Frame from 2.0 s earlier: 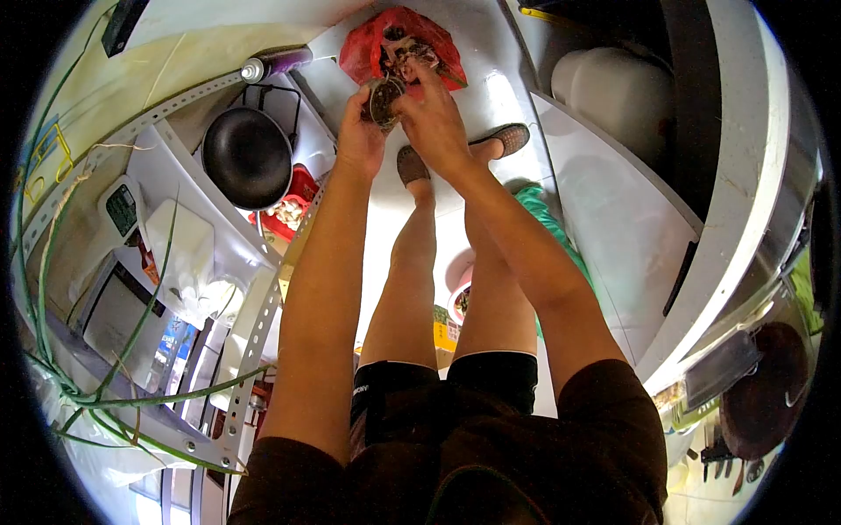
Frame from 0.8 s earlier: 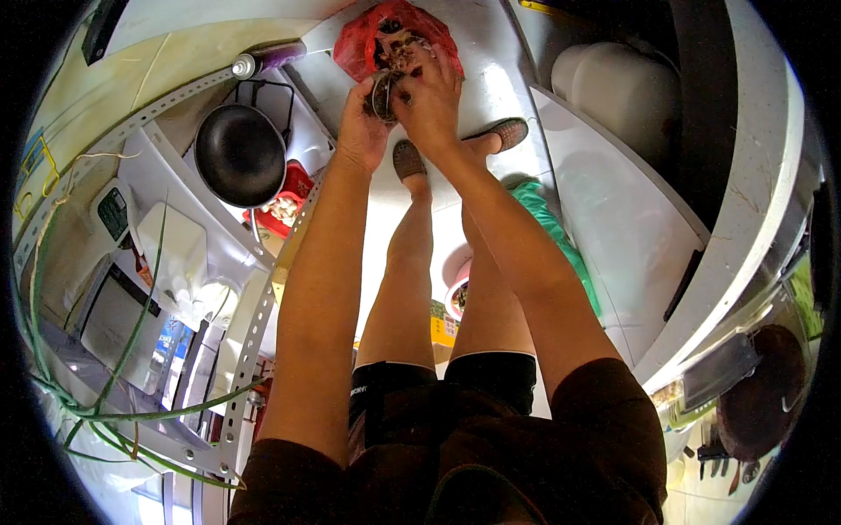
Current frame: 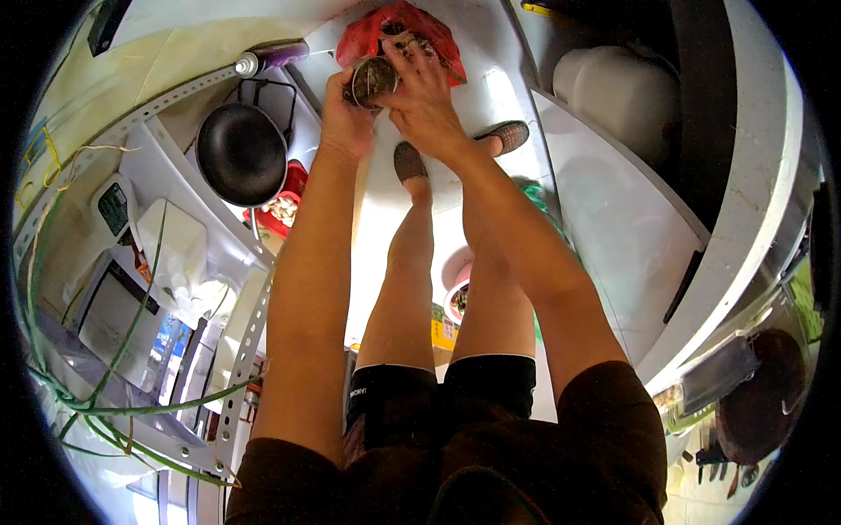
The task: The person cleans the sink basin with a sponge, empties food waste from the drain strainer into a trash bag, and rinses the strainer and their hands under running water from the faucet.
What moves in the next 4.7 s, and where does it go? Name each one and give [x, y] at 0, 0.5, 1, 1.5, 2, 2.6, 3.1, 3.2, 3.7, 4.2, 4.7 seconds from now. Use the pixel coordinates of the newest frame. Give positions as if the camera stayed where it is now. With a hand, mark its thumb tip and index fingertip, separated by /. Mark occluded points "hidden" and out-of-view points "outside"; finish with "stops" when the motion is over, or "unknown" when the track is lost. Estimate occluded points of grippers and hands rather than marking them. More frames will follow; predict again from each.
metal drain strainer: [372, 81] [362, 76] [364, 80] [370, 81] [363, 83] [361, 86] [366, 89] [369, 86] [371, 81] [353, 74] [340, 84]
left hand: [347, 71]/[370, 63] [335, 66]/[357, 57] [335, 67]/[361, 59] [352, 67]/[371, 62] [348, 68]/[366, 59] [346, 73]/[361, 65] [356, 73]/[369, 68] [356, 71]/[368, 64] [359, 73]/[363, 54] [346, 65]/[343, 53] [334, 77]/[330, 68]
right hand: [389, 111]/[379, 104] [372, 98]/[373, 89] [372, 92]/[371, 81] [369, 92]/[372, 73] [367, 93]/[370, 75] [385, 85]/[382, 70] [376, 98]/[373, 80] [381, 93]/[381, 78] [381, 91]/[387, 78] [393, 82]/[397, 75] [403, 81]/[390, 67]

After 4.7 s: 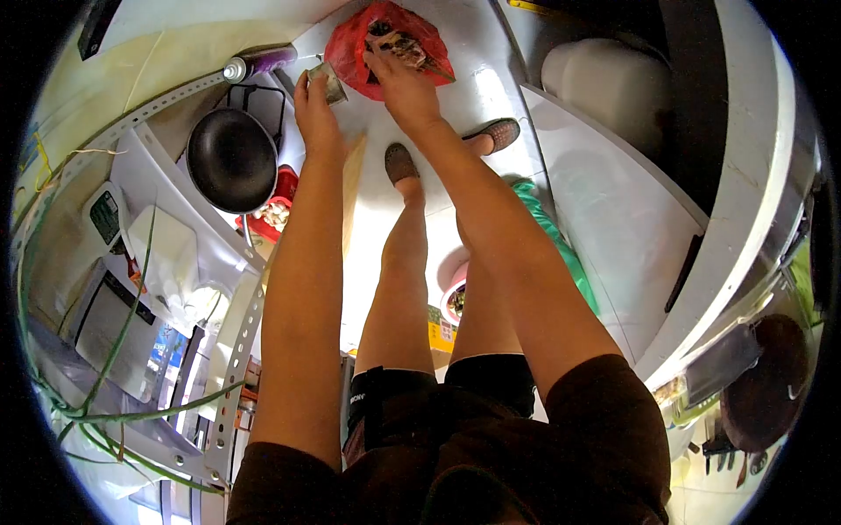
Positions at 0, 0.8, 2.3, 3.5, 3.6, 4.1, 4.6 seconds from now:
metal drain strainer: [326, 84] [375, 118] hidden hidden hidden hidden [782, 117]
left hand: [320, 77]/[316, 69] [354, 154]/[340, 80] unknown
right hand: [389, 79]/[376, 65] [418, 163]/[417, 180] unknown

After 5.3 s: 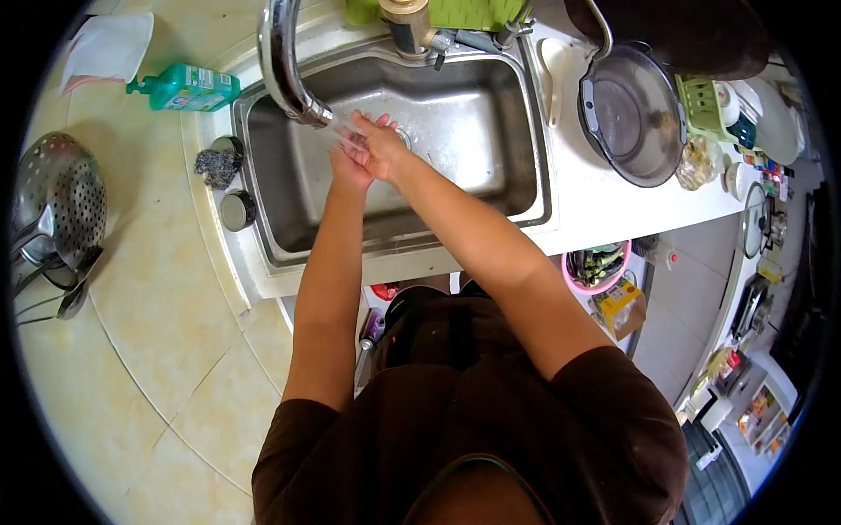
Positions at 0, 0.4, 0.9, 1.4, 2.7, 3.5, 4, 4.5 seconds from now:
green bag with black handles: [601, 260] [601, 260] [601, 260] [601, 260] [584, 243] [634, 334] [648, 380] [656, 394]
left hand: [347, 132]/[357, 129] [353, 127]/[364, 127] [364, 121]/[362, 122] [377, 133]/[368, 137] [497, 250]/[483, 238] [513, 329]/[503, 327] [525, 352]/[516, 348] [584, 367]/[582, 363]
right hand: [355, 115]/[352, 121] [377, 158]/[373, 146] [437, 64]/[464, 46] [435, 53]/[443, 54] [593, 248]/[605, 229] [636, 337]/[638, 336] [647, 382]/[649, 381] [647, 406]/[648, 405]

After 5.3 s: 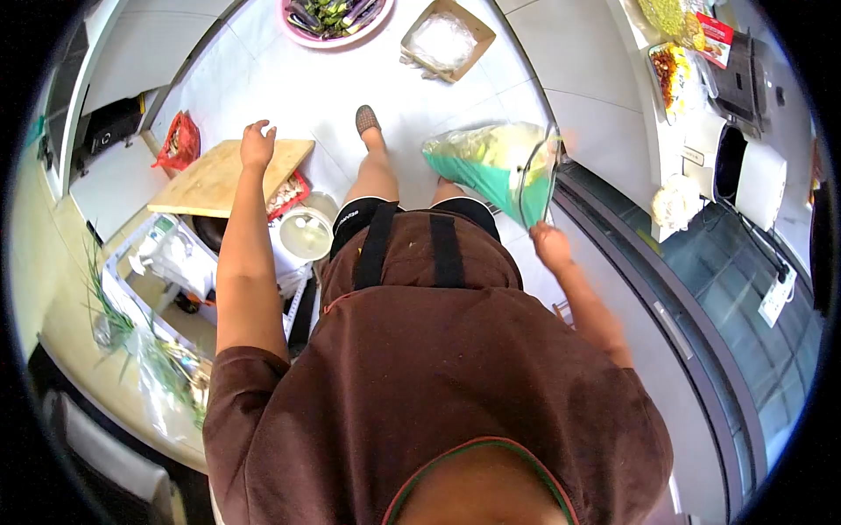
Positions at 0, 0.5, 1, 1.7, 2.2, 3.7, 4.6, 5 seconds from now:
green bag with black handles: [499, 167] [548, 299] hidden hidden hidden hidden hidden hidden
left hand: [272, 129]/[265, 122] [424, 135]/[421, 121] [345, 132]/[339, 118] [205, 150]/[205, 146] [159, 147]/[161, 145] [52, 126]/[51, 124] unknown
right hand: [535, 237]/[536, 238] [567, 360]/[569, 361] [523, 143]/[524, 120] [421, 77]/[422, 68] [302, 3]/outside unknown

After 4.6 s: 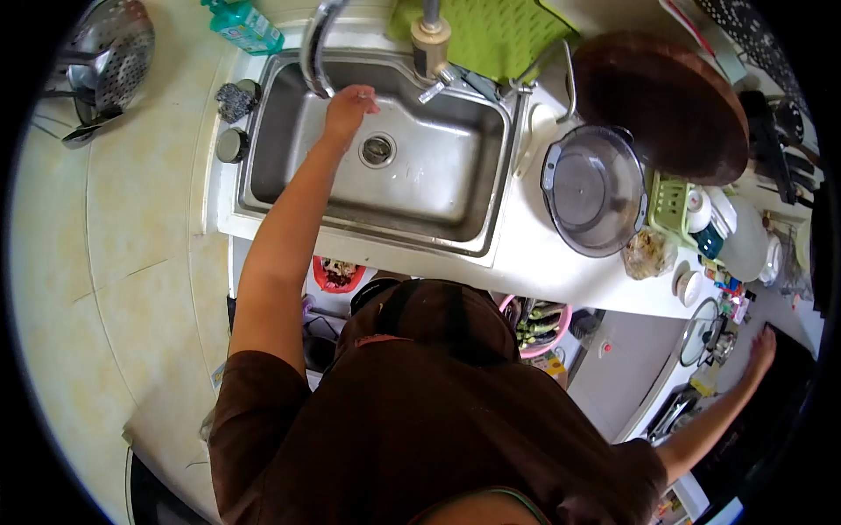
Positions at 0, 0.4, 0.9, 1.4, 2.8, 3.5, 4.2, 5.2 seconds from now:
left hand: [372, 97]/[373, 93] [345, 82]/[364, 93] [330, 85]/[354, 81] [326, 89]/[343, 91] [354, 82]/[354, 76] [325, 104]/[354, 94] [335, 113]/[362, 112] [374, 82]/[378, 87]
right hand: [767, 333]/[764, 330] [468, 190]/[466, 147] [433, 128]/[427, 105] [336, 97]/[337, 91] [340, 93]/[345, 87] [290, 158]/[286, 141] [390, 156]/[390, 138] [287, 209]/[272, 177]

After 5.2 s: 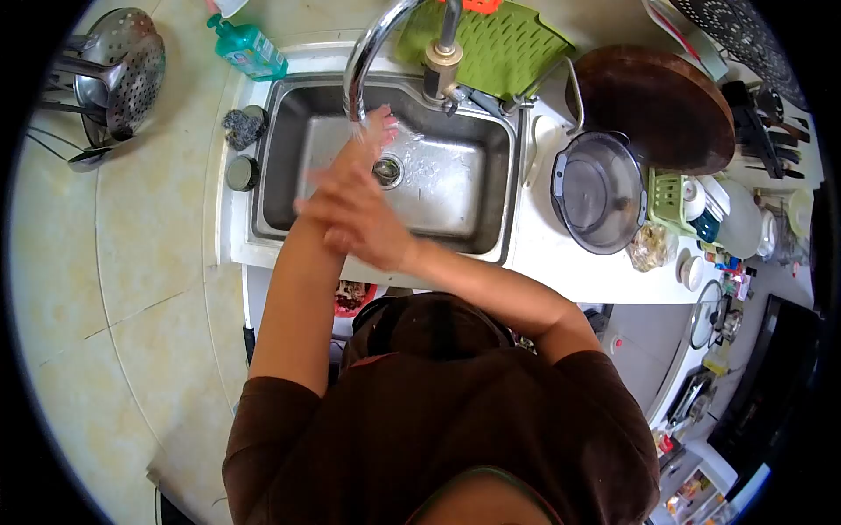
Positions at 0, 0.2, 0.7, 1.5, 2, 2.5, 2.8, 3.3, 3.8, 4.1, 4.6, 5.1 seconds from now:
left hand: [386, 104]/[389, 110] [386, 98]/[389, 102] [396, 105]/[396, 103] [384, 104]/[384, 112] [378, 98]/[371, 93] [345, 106]/[359, 99] [367, 128]/[369, 121] [330, 195]/[320, 183] [311, 218]/[296, 209] [310, 219]/[296, 211] stops
right hand: [329, 231]/[312, 199] [331, 226]/[310, 199] [383, 117]/[397, 104] [369, 95]/[352, 101] [332, 165]/[347, 158] [366, 117]/[348, 129] [356, 131]/[344, 141] [393, 155]/[393, 153] [389, 195]/[385, 177] [389, 195]/[386, 185] [374, 185]/[373, 181] [370, 182]/[371, 178]

